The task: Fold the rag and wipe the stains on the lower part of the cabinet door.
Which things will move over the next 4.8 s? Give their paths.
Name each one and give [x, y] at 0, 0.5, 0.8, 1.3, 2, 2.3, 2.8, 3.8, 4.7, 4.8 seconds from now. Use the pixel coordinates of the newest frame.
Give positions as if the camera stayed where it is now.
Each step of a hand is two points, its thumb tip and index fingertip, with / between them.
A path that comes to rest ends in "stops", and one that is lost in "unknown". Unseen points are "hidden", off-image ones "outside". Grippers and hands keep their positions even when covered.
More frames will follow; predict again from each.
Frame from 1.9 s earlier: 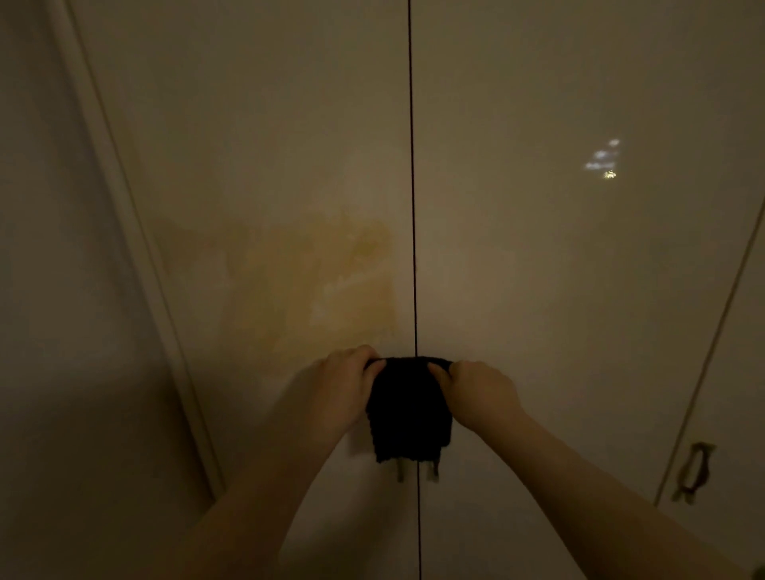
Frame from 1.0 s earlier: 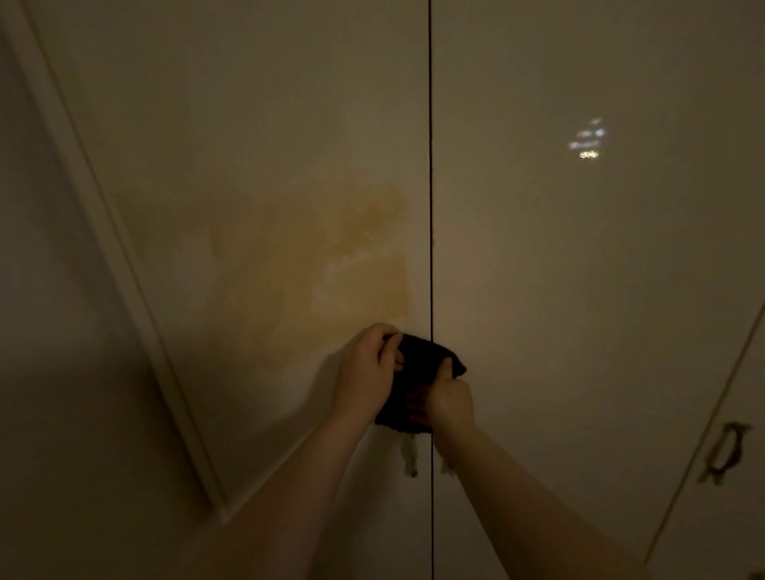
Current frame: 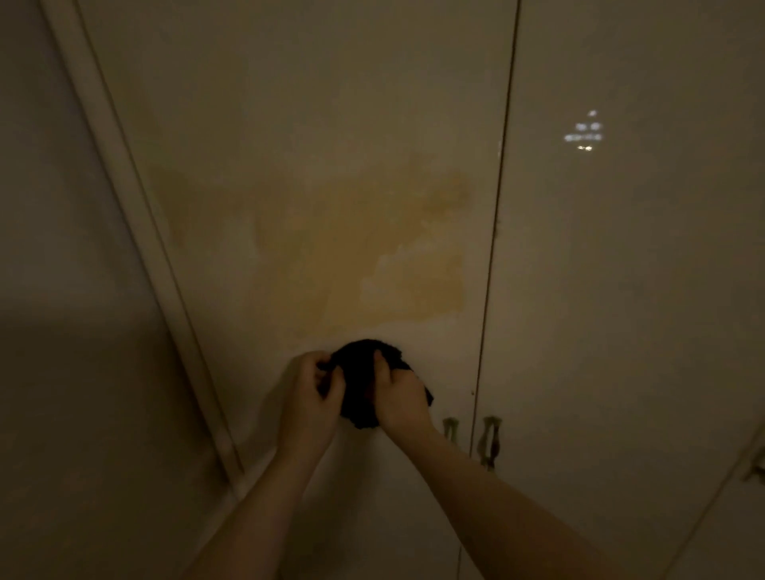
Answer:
black rag: [365, 381] [521, 388] [460, 378] [284, 377] [256, 305] [201, 180] [189, 191] [167, 106] [308, 133] [305, 131]
left hand: [338, 368]/[335, 362] [494, 367]/[495, 363] [422, 359]/[423, 358] [249, 351]/[247, 347] [262, 297]/[243, 287] [200, 164]/[177, 147] [190, 186]/[155, 131] [166, 92]/[128, 28] [311, 122]/[280, 67] [308, 122]/[279, 63]
right hand: [380, 353]/[370, 391] [537, 354]/[519, 386] [476, 347]/[468, 388] [302, 344]/[292, 361] [281, 274]/[273, 328] [224, 129]/[223, 192] [218, 165]/[207, 213] [194, 59]/[196, 118] [344, 86]/[338, 149] [343, 86]/[327, 150]

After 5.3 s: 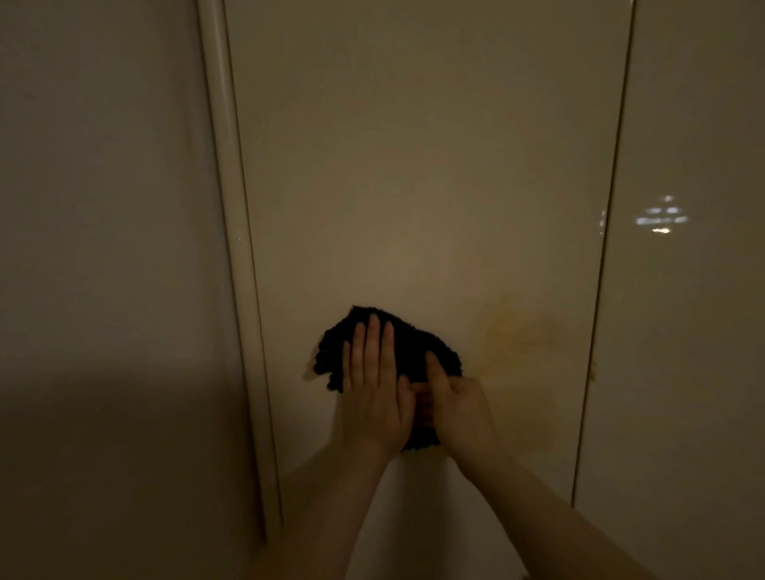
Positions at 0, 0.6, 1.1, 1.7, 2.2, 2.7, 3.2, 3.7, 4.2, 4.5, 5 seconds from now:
black rag: [393, 370] [398, 430] [485, 431] [553, 446] [458, 359] [425, 356] [508, 233] [521, 312] [553, 412] [589, 366] [614, 303]
left hand: [395, 366]/[380, 321] [400, 428]/[380, 384] [491, 427]/[467, 380] [558, 445]/[542, 393] [465, 359]/[461, 311] [433, 351]/[419, 303] [517, 219]/[495, 170] [530, 312]/[512, 260] [563, 414]/[543, 359] [598, 366]/[584, 310] [619, 300]/[619, 242]
right hand: [425, 353]/[402, 393] [428, 420]/[425, 473] [525, 419]/[518, 479] [588, 425]/[581, 485] [500, 347]/[472, 389] [471, 341]/[449, 367] [571, 190]/[540, 227] [580, 283]/[550, 338] [596, 395]/[597, 455] [632, 342]/[638, 405] [673, 272]/[658, 328]

